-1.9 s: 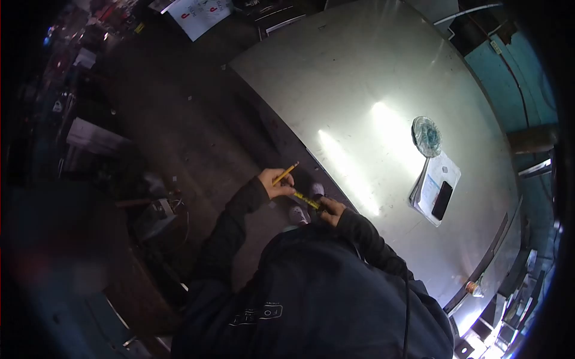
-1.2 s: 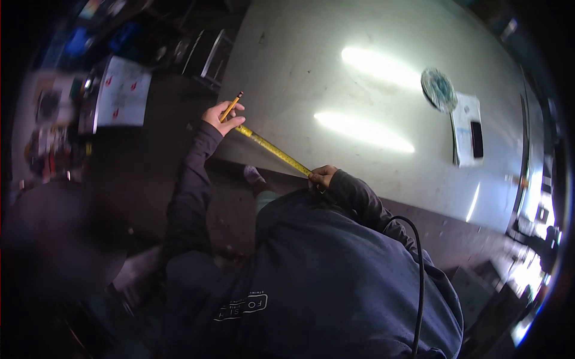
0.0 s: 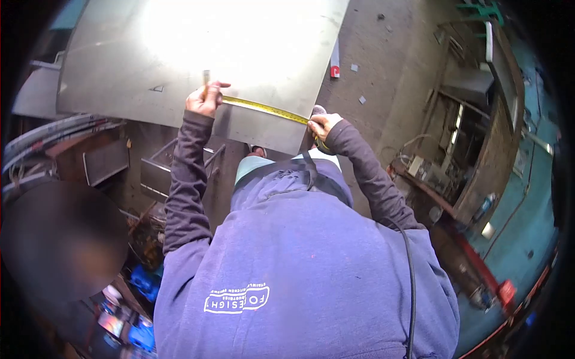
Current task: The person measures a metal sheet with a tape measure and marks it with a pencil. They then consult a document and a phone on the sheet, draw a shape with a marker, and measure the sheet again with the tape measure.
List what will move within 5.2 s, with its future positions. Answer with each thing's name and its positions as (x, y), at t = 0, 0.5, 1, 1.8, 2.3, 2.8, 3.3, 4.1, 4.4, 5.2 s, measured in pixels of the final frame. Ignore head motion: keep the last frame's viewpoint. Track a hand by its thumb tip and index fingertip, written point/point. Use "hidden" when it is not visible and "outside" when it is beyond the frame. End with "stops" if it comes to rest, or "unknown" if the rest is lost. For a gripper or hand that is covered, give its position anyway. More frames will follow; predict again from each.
yellow tape measure: (272, 111) (254, 109) (259, 109) (260, 110) (258, 110) (257, 109) (255, 108) (314, 99) (336, 115) (345, 142)
yellow pencil: (206, 83) (263, 129) (276, 140) (280, 139) (281, 140) (283, 140) (278, 126) (285, 134) (287, 138) (278, 134)
left hand: (223, 86)/(227, 85) (287, 126)/(285, 121) (297, 130)/(290, 127) (298, 129)/(292, 127) (298, 129)/(291, 126) (297, 132)/(292, 126) (296, 132)/(290, 127) (283, 143)/(286, 132) (286, 145)/(291, 127) (294, 125)/(284, 126)
right hand: (309, 124)/(311, 128) (306, 124)/(307, 120) (305, 124)/(306, 118) (305, 124)/(305, 119) (305, 124)/(304, 119) (304, 125)/(303, 120) (304, 126)/(303, 121) (323, 139)/(316, 140) (334, 148)/(327, 148) (339, 166)/(334, 166)

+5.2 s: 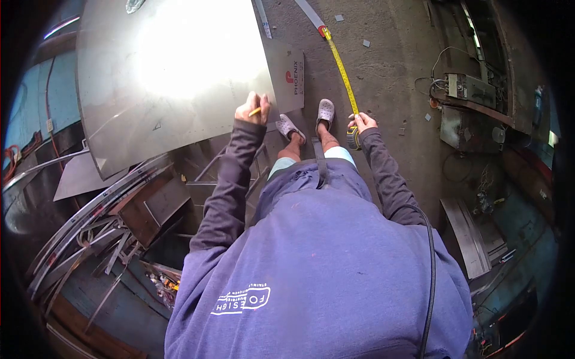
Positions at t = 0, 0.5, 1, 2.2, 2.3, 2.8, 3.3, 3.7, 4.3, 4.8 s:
yellow tape measure: (348, 88) (348, 84) (312, 87) (236, 100) stops
yellow pencil: (256, 111) (259, 104) (248, 123) (250, 126) (250, 120) (259, 117) (263, 116) (267, 115) stops
left hand: (265, 96)/(258, 102) (266, 91)/(260, 96) (247, 116)/(249, 129) (255, 112)/(252, 105) (262, 110)/(259, 105) (268, 100)/(262, 101) (271, 99)/(264, 101) stops
right hand: (355, 115)/(350, 117) (356, 113)/(350, 116) (334, 109)/(331, 114) (283, 89)/(283, 87) stops

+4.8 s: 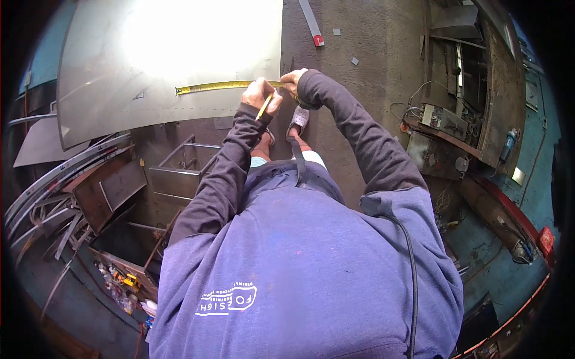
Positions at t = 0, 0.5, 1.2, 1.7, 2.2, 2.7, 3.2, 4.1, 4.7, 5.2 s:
yellow tape measure: (232, 84) (228, 84) (229, 85) (228, 85) (228, 85) (305, 53) (384, 127) outside hidden hidden
yellow pencil: (265, 105) (252, 99) (254, 105) (256, 106) (256, 104) (203, 98) (211, 101) (196, 9) outside outside
left hand: (276, 92)/(269, 89) (272, 89)/(264, 88) (267, 90)/(260, 90) (269, 91)/(261, 89) (271, 92)/(262, 90) (206, 74)/(205, 75) (206, 79)/(206, 79) (187, 1)/(181, 2) unknown
right hand: (284, 86)/(282, 83) (284, 85)/(282, 82) (283, 86)/(282, 83) (283, 86)/(283, 84) (284, 86)/(282, 83) (321, 84)/(315, 87) (382, 146)/(378, 148) outside unknown

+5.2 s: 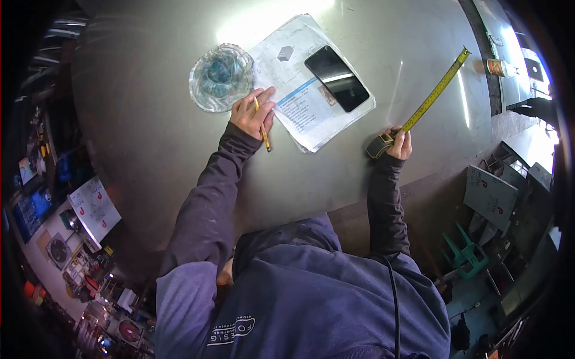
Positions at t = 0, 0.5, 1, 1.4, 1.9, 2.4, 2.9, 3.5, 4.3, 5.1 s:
yellow tape measure: (425, 105) (426, 108) (333, 69) (345, 74) (338, 72) (339, 72) (336, 74) (337, 75) (335, 82) (335, 84)
right hand: (403, 130)/(394, 128) (403, 132)/(395, 130) (329, 86)/(316, 91) (340, 93)/(326, 97) (331, 92)/(319, 98) (332, 92)/(318, 96) (329, 93)/(319, 87) (326, 100)/(315, 96) (328, 102)/(317, 103) (329, 101)/(318, 102)

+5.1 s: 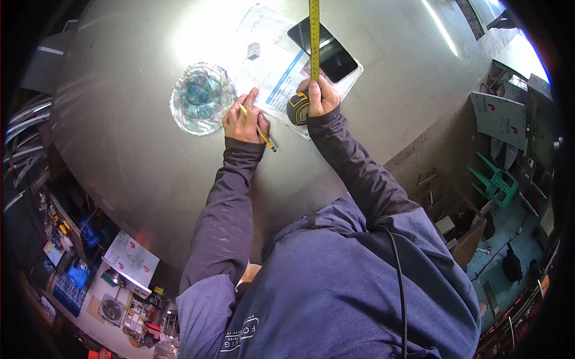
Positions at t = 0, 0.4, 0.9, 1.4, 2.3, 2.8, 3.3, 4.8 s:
yellow tape measure: (314, 63) (314, 62) (313, 61) (313, 59) (313, 56) (312, 56) (349, 133) (374, 238)
yellow pencil: (258, 128) (258, 129) (257, 129) (258, 129) (258, 128) (258, 128) (263, 215) (225, 243)
left hand: (258, 114)/(258, 112) (258, 114)/(258, 112) (258, 114)/(257, 110) (258, 114)/(258, 111) (258, 115)/(257, 112) (258, 116)/(257, 113) (266, 203)/(264, 202) (219, 232)/(215, 224)
right hand: (314, 82)/(305, 87) (313, 82)/(305, 88) (313, 82)/(304, 84) (314, 83)/(304, 87) (314, 81)/(304, 86) (313, 82)/(304, 86) (343, 168)/(335, 169) (354, 256)/(347, 252)

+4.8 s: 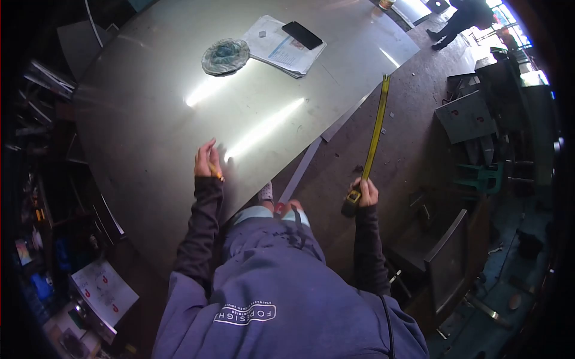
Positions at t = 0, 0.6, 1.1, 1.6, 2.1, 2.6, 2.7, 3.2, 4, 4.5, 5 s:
yellow tape measure: (374, 144) (322, 25) (306, 24) (312, 26) (316, 25) (308, 28) (308, 29) (307, 26) (303, 28) stops
yellow pencil: (216, 172) (262, 60) stops
left hand: (214, 148)/(211, 142) (266, 56)/(262, 46) (262, 61)/(260, 52) stops
right hand: (363, 179)/(355, 183) (324, 42)/(319, 50) (305, 45)/(301, 55) stops

